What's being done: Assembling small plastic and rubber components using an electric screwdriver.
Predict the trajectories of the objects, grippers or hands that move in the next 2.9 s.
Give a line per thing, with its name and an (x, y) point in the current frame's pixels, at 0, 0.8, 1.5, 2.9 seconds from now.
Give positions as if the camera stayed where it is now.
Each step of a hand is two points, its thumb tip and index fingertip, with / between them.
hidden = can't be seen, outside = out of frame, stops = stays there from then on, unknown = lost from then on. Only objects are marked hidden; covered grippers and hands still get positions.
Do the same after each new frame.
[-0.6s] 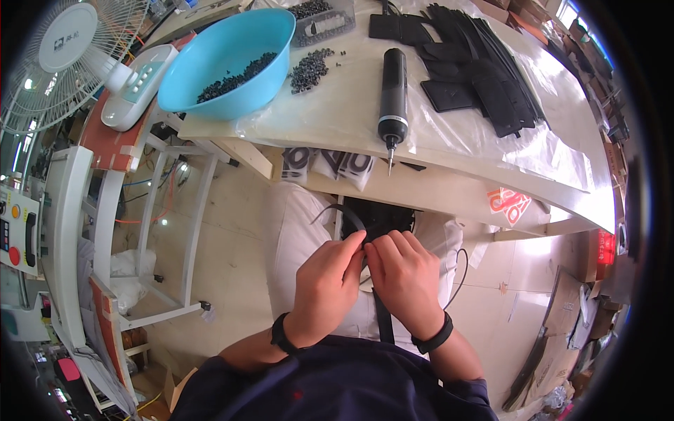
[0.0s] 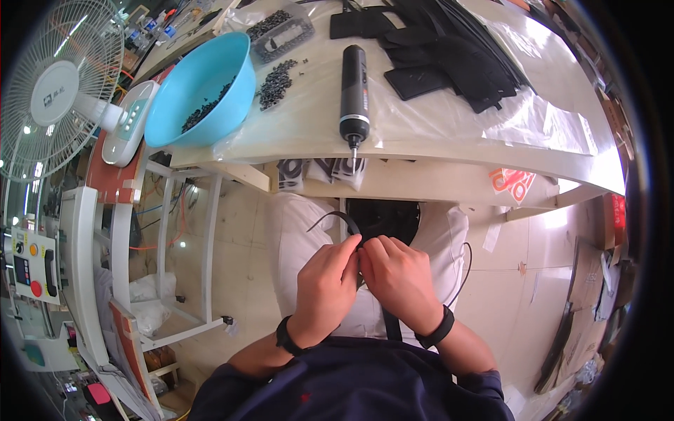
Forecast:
black tag with attached strap: (358, 244) outside (349, 26) (349, 26)
black slotted rectangular tag: hidden hidden (469, 81) (504, 237)
thin black rubber strap: hidden hidden (507, 45) (500, 166)
left hand: (354, 253)/(357, 237) outside (451, 83)/(463, 65) (492, 224)/(495, 218)
right hand: (366, 255)/(376, 258) (401, 241)/(412, 246) (530, 83)/(526, 81) (510, 274)/(516, 259)

